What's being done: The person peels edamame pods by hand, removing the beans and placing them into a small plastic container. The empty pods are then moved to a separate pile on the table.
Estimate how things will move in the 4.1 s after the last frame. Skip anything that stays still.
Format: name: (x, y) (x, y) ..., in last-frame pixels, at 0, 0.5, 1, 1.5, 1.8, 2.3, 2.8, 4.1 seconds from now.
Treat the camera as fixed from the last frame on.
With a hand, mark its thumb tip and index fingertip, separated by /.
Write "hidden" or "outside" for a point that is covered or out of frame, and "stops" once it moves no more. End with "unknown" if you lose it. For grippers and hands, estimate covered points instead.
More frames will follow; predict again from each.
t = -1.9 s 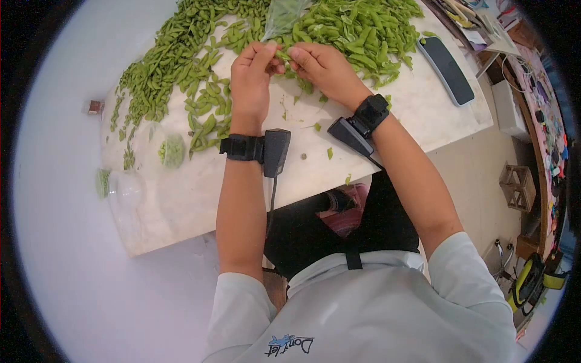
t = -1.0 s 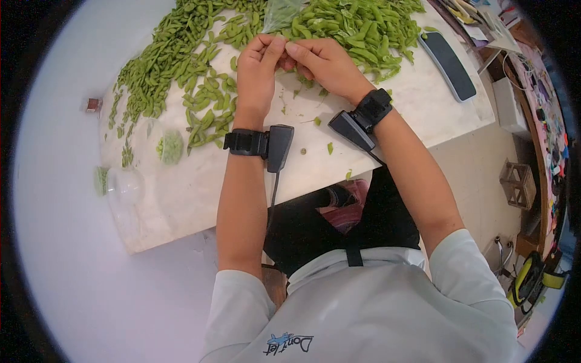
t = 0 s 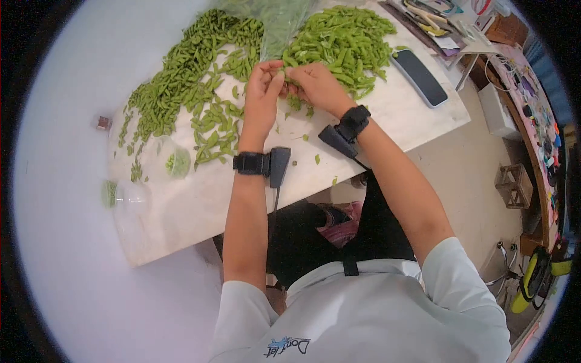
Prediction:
green edamame pod: (285, 74) (296, 124) (295, 123) (296, 125) (297, 125) (293, 122) (295, 125) (295, 132)
left hand: (282, 75)/(283, 67) (287, 127)/(287, 118) (289, 130)/(290, 118) (289, 129)/(290, 120) (288, 127)/(288, 117) (287, 127)/(289, 118) (289, 127)/(288, 119) (287, 135)/(285, 127)
right hand: (289, 73)/(295, 93) (294, 133)/(300, 134) (296, 123)/(307, 135) (294, 122)/(305, 137) (294, 116)/(306, 136) (294, 119)/(299, 130) (295, 122)/(296, 129) (294, 122)/(302, 137)

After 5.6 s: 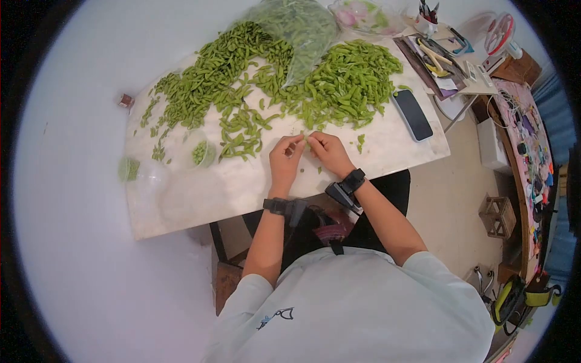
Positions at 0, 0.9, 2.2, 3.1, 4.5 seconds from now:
left hand: (302, 144)/(302, 138) (211, 138)/(210, 136) (310, 146)/(306, 137) (310, 147)/(308, 142) (310, 149)/(306, 143)

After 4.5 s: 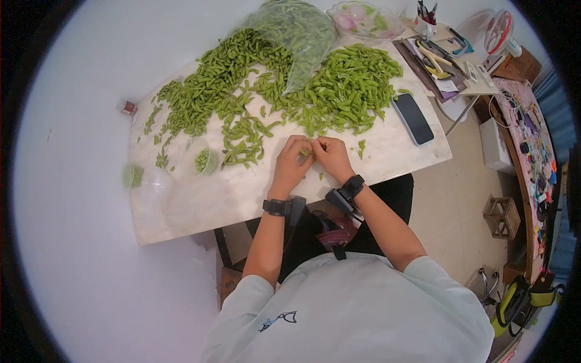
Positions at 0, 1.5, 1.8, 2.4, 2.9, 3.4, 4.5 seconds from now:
green edamame pod: (308, 148) (307, 149) (308, 147) (317, 134) hidden hidden hidden
left hand: (310, 156)/(307, 149) (307, 154)/(303, 150) (307, 150)/(303, 147) (196, 153)/(186, 148) (260, 139)/(257, 129) (262, 134)/(258, 124) (268, 100)/(268, 104)
right hand: (313, 141)/(314, 150) (310, 145)/(313, 151) (314, 143)/(316, 149) (325, 136)/(315, 139) (328, 131)/(327, 144) (325, 130)/(322, 136) (319, 135)/(317, 137)

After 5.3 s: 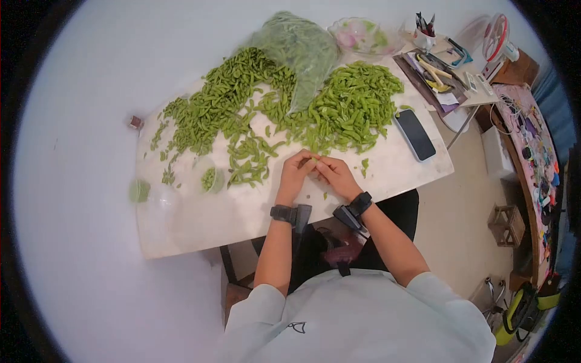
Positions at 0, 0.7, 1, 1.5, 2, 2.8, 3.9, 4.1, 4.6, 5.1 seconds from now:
left hand: (314, 161)/(316, 158) (311, 158)/(306, 165) (314, 158)/(309, 166) (318, 158)/(312, 166) (317, 161)/(318, 157) stops
right hand: (317, 164)/(309, 167) (317, 165)/(316, 174) (319, 164)/(317, 171) (323, 162)/(322, 171) (325, 161)/(323, 168) (325, 161)/(325, 164) (330, 156)/(329, 160) (321, 159)/(321, 165) (323, 162)/(322, 170) (324, 159)/(322, 170)

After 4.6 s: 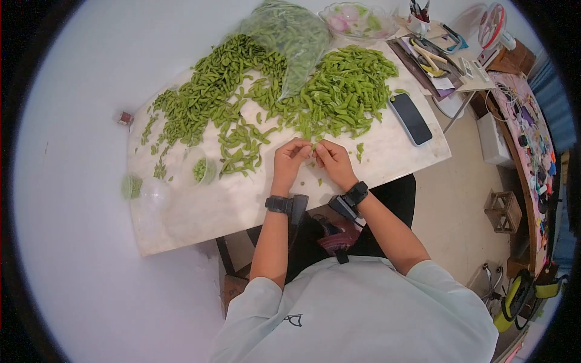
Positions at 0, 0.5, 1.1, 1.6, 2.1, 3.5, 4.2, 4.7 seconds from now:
left hand: (309, 147)/(310, 145) (311, 150)/(310, 143) (311, 150)/(308, 144) (314, 153)/(312, 146) (315, 153)/(310, 150) (262, 157)/(262, 158) (209, 128)/(208, 119) (236, 138)/(232, 135)

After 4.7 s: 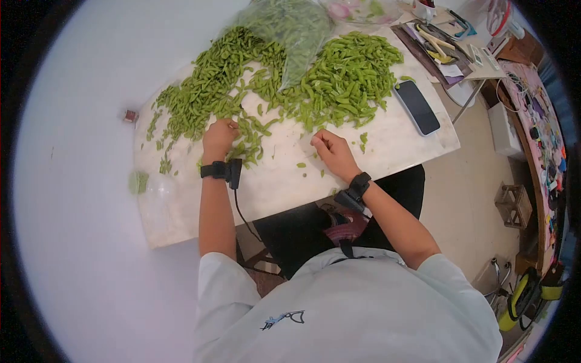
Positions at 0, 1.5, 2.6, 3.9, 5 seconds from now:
left hand: (237, 131)/(233, 128) (205, 144)/(206, 137) (270, 116)/(271, 110) (304, 145)/(307, 142) (305, 138)/(304, 143)
right hand: (314, 141)/(313, 144) (314, 142)/(314, 147) (315, 140)/(314, 138) (310, 147)/(314, 157) (312, 145)/(314, 142)

